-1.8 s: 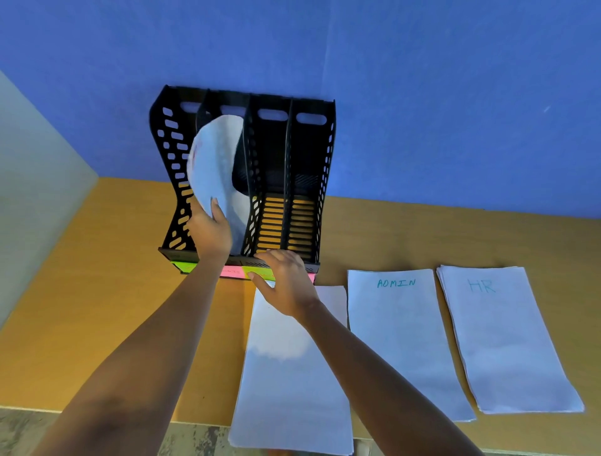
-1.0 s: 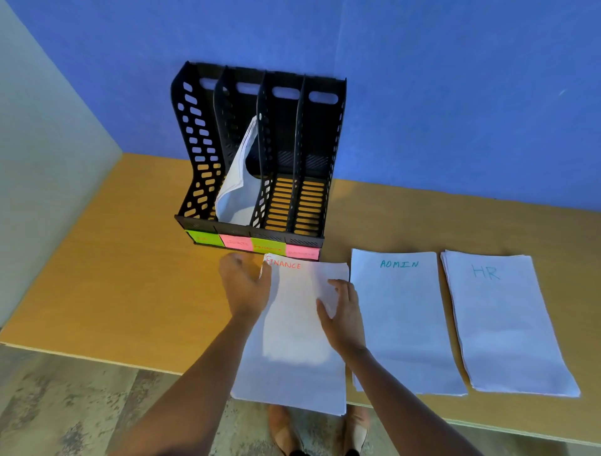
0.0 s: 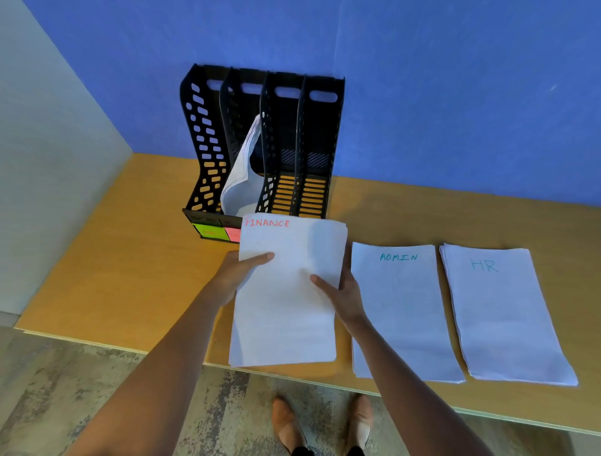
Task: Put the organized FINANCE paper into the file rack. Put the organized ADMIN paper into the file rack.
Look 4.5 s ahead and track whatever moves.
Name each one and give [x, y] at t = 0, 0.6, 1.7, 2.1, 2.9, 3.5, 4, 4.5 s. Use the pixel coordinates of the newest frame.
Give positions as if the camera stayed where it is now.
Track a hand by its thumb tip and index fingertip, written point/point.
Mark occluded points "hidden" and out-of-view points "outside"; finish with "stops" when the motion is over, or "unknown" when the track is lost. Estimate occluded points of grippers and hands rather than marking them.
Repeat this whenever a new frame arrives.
FINANCE paper stack: [288, 290] [307, 247] [264, 199] [221, 132] [278, 112] [278, 143] [284, 176] [284, 176]
left hand: [273, 260]/[271, 255] [291, 245]/[276, 229] [240, 182]/[241, 193] [191, 126]/[189, 141] [254, 133]/[256, 122] [269, 167]/[268, 164] [293, 208]/[267, 187] [358, 282]/[344, 264]
right hand: [311, 279]/[325, 262] [320, 259]/[333, 250] [318, 226]/[313, 227] [316, 240]/[309, 224] [313, 243]/[309, 224] [314, 243]/[309, 223] [316, 248]/[311, 222] [407, 275]/[426, 262]

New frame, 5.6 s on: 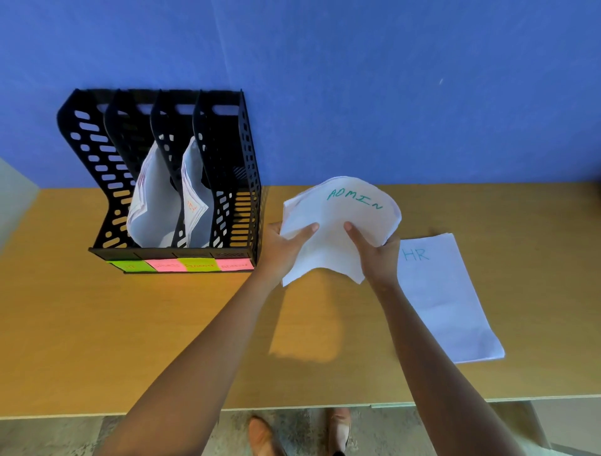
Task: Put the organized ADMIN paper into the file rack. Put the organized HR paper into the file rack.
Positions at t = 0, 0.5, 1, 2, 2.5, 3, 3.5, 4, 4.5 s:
ADMIN paper stack: [336, 228] [323, 240] [228, 212] [212, 145] [215, 156] [221, 176] [227, 198] stops
HR paper stack: [445, 297] [445, 297] [445, 297] [445, 297] [445, 297] [445, 297] [445, 297] [429, 299] [400, 298]
left hand: [318, 226]/[314, 222] [305, 238]/[304, 236] [200, 187]/[200, 195] [179, 149]/[179, 135] [208, 173]/[207, 171] [214, 204]/[205, 200] [302, 217]/[270, 205] [406, 288]/[380, 282] [376, 275]/[363, 273]
right hand: [348, 224]/[356, 217] [336, 240]/[345, 227] [267, 246]/[264, 249] [237, 283]/[237, 247] [239, 286]/[237, 248] [245, 287]/[237, 251] [354, 256]/[354, 238] [444, 278]/[472, 282] [408, 279]/[415, 277]

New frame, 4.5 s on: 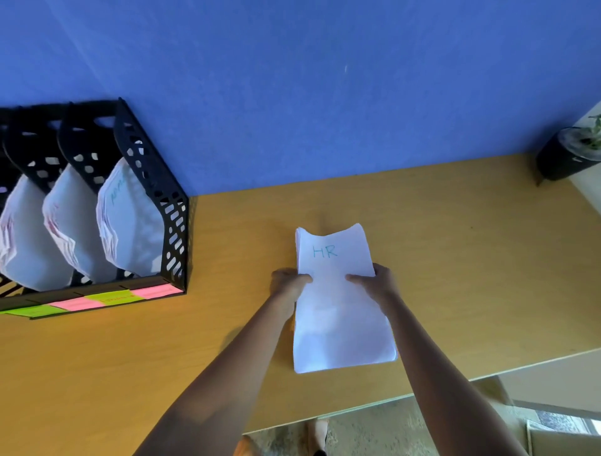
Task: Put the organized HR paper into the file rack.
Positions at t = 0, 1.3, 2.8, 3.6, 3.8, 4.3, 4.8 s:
HR paper stack: [340, 299] [260, 263] outside outside outside outside outside
left hand: [312, 280]/[301, 279] [249, 268]/[238, 250] outside outside outside outside outside
right hand: [346, 278]/[355, 275] [279, 269]/[285, 258] [154, 302]/[149, 278] [156, 302]/[148, 278] [157, 303]/[149, 278] [159, 304]/[150, 278] [165, 305]/[152, 275]

